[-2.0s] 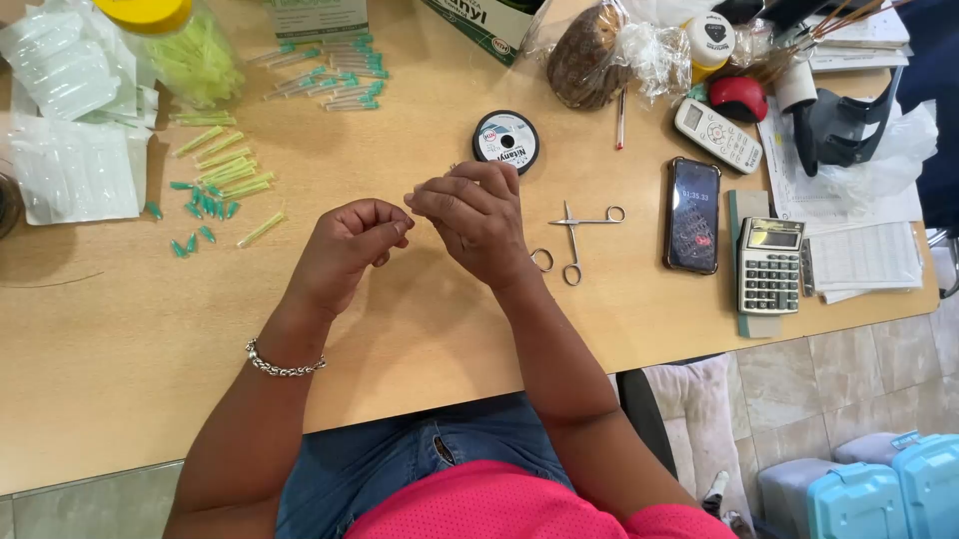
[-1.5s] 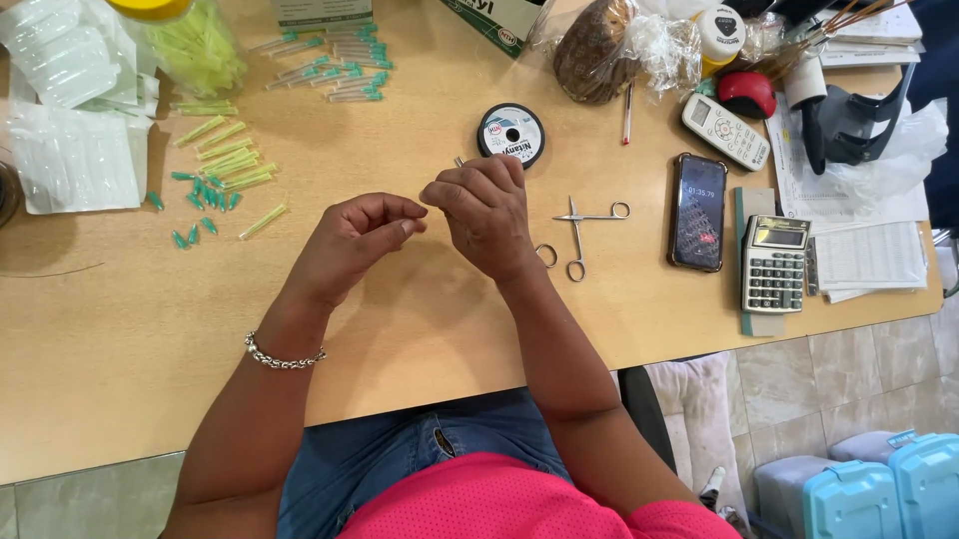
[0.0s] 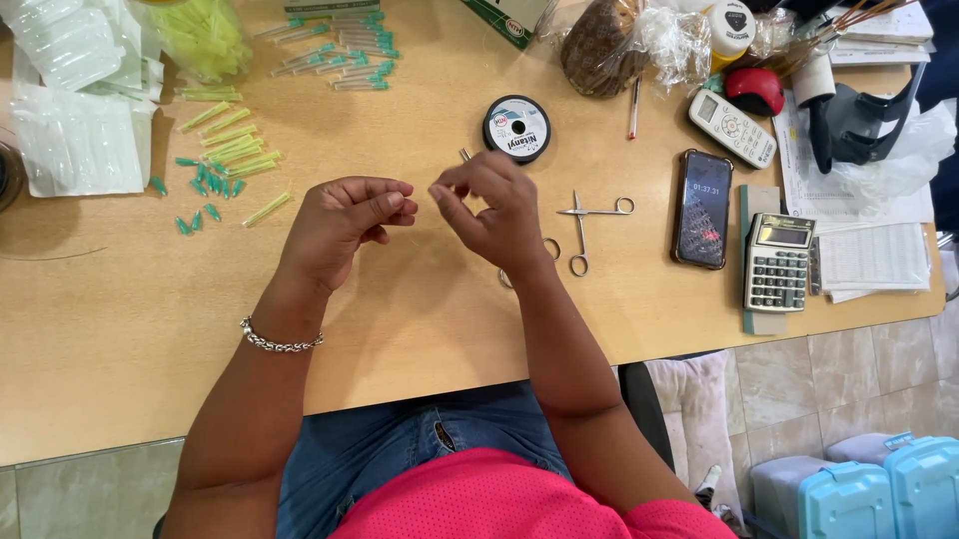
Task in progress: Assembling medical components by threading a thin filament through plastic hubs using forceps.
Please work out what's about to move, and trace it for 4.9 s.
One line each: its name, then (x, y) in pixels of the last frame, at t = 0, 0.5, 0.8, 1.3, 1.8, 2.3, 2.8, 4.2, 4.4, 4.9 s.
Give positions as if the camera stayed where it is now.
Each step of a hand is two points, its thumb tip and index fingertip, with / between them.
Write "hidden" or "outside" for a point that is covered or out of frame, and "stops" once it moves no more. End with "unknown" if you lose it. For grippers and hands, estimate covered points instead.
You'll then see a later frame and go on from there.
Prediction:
yellow-hub needle with filament: (418, 201) (422, 208) (421, 207) (415, 197) (396, 199) (426, 222) (423, 202) (432, 224) (382, 167) (429, 218)
left hand: (401, 200)/(404, 190) (419, 221)/(420, 212) (417, 221)/(418, 212) (409, 213)/(417, 206) (388, 190)/(390, 174) (416, 231)/(424, 213) (418, 213)/(421, 194) (426, 234)/(433, 214) (383, 183)/(386, 160) (422, 228)/(429, 209)
right hand: (429, 189)/(436, 188) (423, 190)/(421, 195) (421, 185)/(420, 197) (417, 188)/(412, 184) (409, 215)/(406, 212) (435, 184)/(427, 179) (434, 197)/(427, 199) (448, 172)/(436, 163) (416, 198)/(414, 191) (440, 180)/(438, 180)

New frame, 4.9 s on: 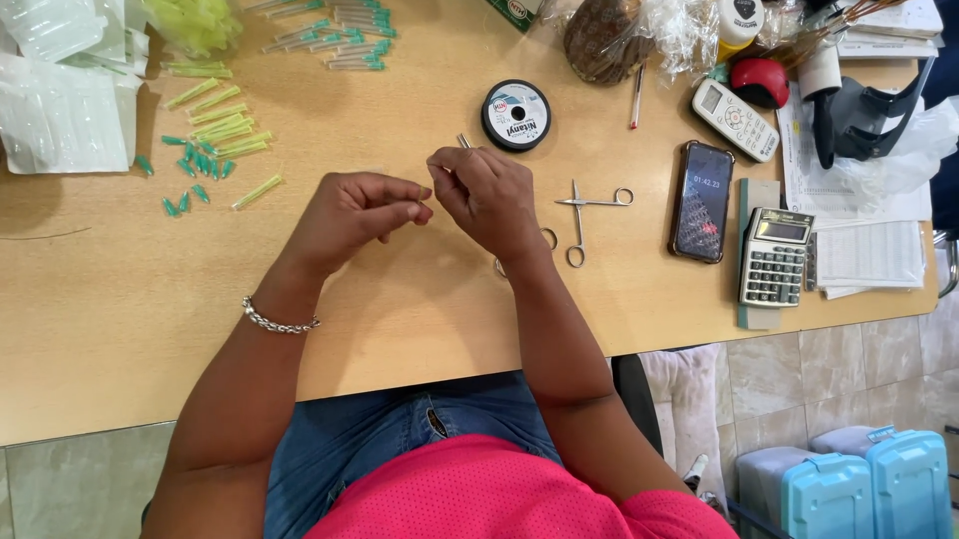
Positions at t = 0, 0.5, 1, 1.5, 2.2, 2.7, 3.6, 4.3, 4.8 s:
yellow-hub needle with filament: (424, 204) (400, 159) (400, 174) (394, 164) (398, 161) (398, 163) (415, 202) (411, 216) (408, 196)
left hand: (416, 213)/(424, 195) (398, 177)/(400, 155) (400, 194)/(406, 175) (397, 180)/(398, 160) (406, 177)/(405, 160) (404, 174)/(402, 159) (417, 225)/(417, 209) (413, 232)/(398, 188) (402, 207)/(401, 178)
right hand: (436, 164)/(434, 165) (418, 183)/(417, 189) (420, 174)/(415, 176) (419, 171)/(417, 171) (422, 172)/(415, 169) (417, 177)/(412, 181) (417, 214)/(409, 164) (410, 231)/(404, 196) (415, 188)/(412, 189)

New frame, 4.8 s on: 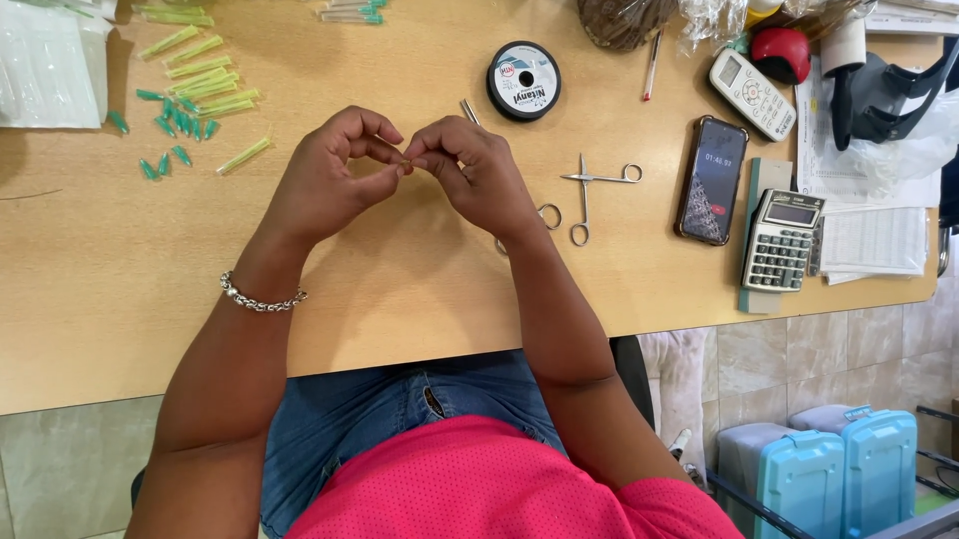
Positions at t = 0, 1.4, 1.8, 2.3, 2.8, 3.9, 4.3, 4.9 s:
yellow-hub needle with filament: (406, 162) (412, 145) (408, 157) (408, 162) (399, 166) (396, 164) (412, 148) (420, 143)
left hand: (399, 174)/(398, 142) (397, 145)/(400, 152) (407, 155)/(405, 164) (403, 157)/(409, 163) (400, 164)/(396, 166) (396, 172)/(391, 165) (342, 116)/(349, 115) (370, 130)/(361, 138)
right hand: (413, 154)/(410, 155) (418, 139)/(419, 137) (386, 173)/(382, 115) (402, 176)/(389, 118) (400, 179)/(386, 131) (401, 169)/(394, 161) (418, 145)/(417, 143) (429, 139)/(426, 138)

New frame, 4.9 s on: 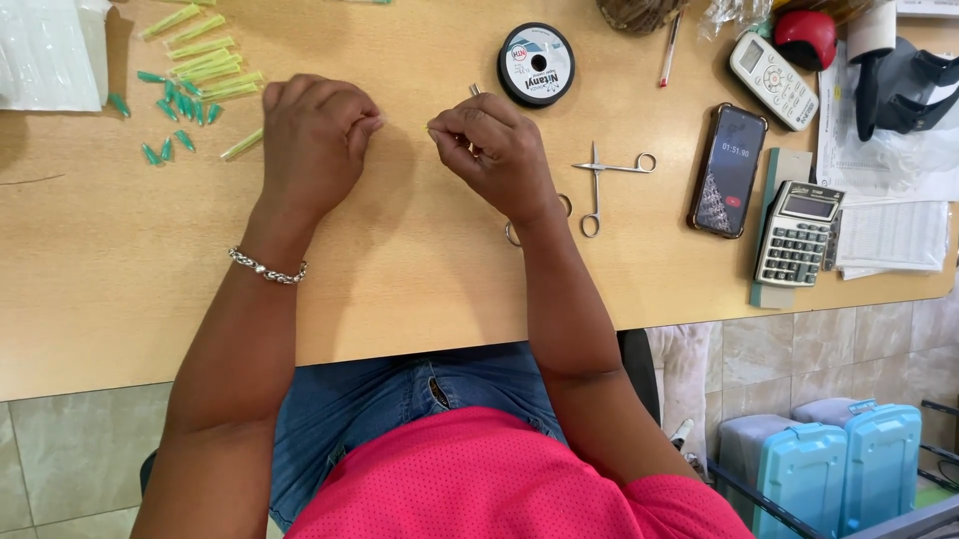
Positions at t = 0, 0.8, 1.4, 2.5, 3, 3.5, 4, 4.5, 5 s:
yellow-hub needle with filament: (429, 130) (418, 133) (421, 136) (418, 148) (417, 150) (417, 146) (418, 136) (411, 143) (402, 135)
translucent needle cap: (378, 123) (407, 134) (412, 137) hidden hidden hidden hidden hidden hidden
left hand: (377, 115)/(368, 124) (410, 135)/(405, 132) (408, 136)/(404, 137) (412, 162)/(407, 163) (414, 167)/(411, 167) (413, 146)/(426, 146) (410, 140)/(419, 134) (406, 147)/(404, 149) (400, 136)/(394, 143)
right hand: (438, 126)/(435, 125) (427, 130)/(425, 126) (415, 150)/(416, 111) (408, 174)/(408, 136) (417, 163)/(421, 147) (417, 156)/(420, 135) (425, 140)/(427, 129) (409, 149)/(420, 143) (406, 137)/(409, 133)

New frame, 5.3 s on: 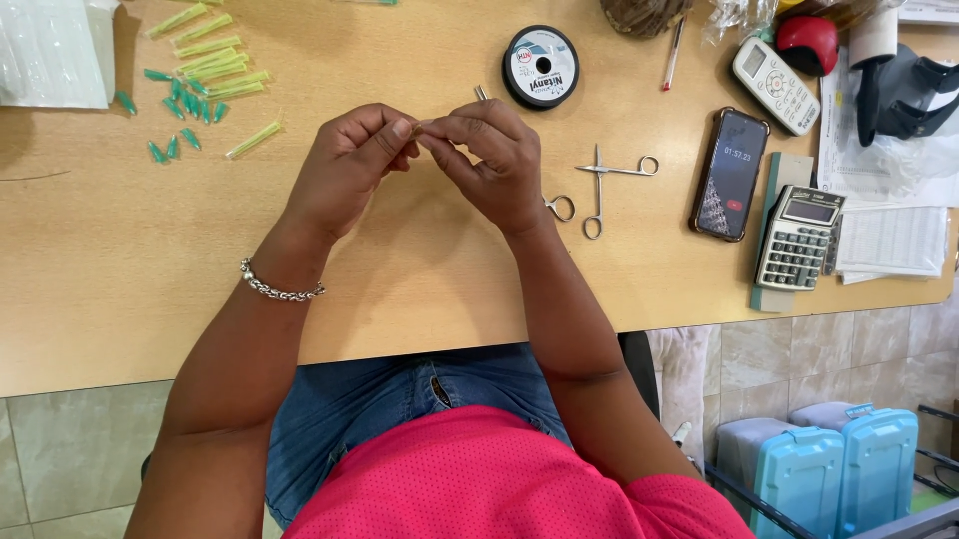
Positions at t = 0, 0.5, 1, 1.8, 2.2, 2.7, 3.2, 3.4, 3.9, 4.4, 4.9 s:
black spool of yellow-green filament: (541, 66) (541, 66) (541, 66) (541, 66) (541, 66) (541, 66) (541, 66) (541, 66) (537, 76) (476, 177) (503, 193)
yellow-hub needle with filament: (417, 129) (415, 133) (301, 51) hidden hidden hidden hidden hidden hidden hidden hidden
translucent needle cap: hidden (407, 134) (287, 46) hidden hidden hidden hidden hidden hidden hidden hidden
green-hub needle: hidden hidden hidden outside (380, 30) (393, 96) (408, 176) (418, 171) stops
clear needle cap: hidden hidden hidden hidden hidden hidden (360, 136) (369, 151) (303, 13) stops
left hand: (406, 126)/(420, 140) (404, 128)/(420, 104) (295, 65)/(298, 28) (348, 7)/outside (360, 24)/(358, 24) (408, 143)/(404, 151) (353, 144)/(357, 141) (370, 154)/(361, 137) (385, 153)/(370, 121) (424, 176)/(437, 165) (382, 158)/(397, 172)
right hand: (425, 130)/(425, 124) (422, 131)/(423, 127) (424, 128)/(417, 121) (444, 109)/(441, 101) (449, 101)/(446, 95) (422, 126)/(433, 145) (413, 161)/(409, 155) (438, 135)/(438, 111) (506, 118)/(581, 31) (460, 217)/(503, 140) (493, 210)/(534, 150)

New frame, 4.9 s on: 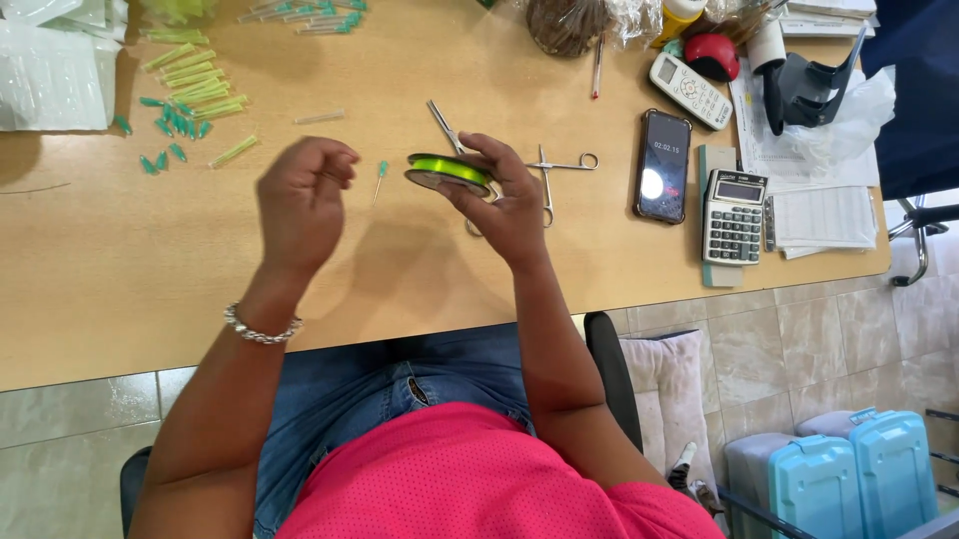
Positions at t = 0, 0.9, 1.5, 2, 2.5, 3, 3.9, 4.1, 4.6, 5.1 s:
black spool of yellow-green filament: (448, 174) (482, 201) (490, 236) (468, 237) (503, 137) (493, 111) stops
small steel scissors: (547, 171) (547, 171) (547, 171) (547, 171) (547, 171) (547, 171) (561, 188) (570, 181) (468, 114) (575, 151)
right hand: (442, 191)/(470, 134) (458, 217)/(462, 187) (481, 199)/(470, 199) (448, 211)/(443, 201) (493, 100)/(493, 106) (484, 69)/(497, 75) (573, 211)/(578, 190) (577, 202)/(582, 194) (464, 109)/(465, 143) (573, 175)/(575, 168)

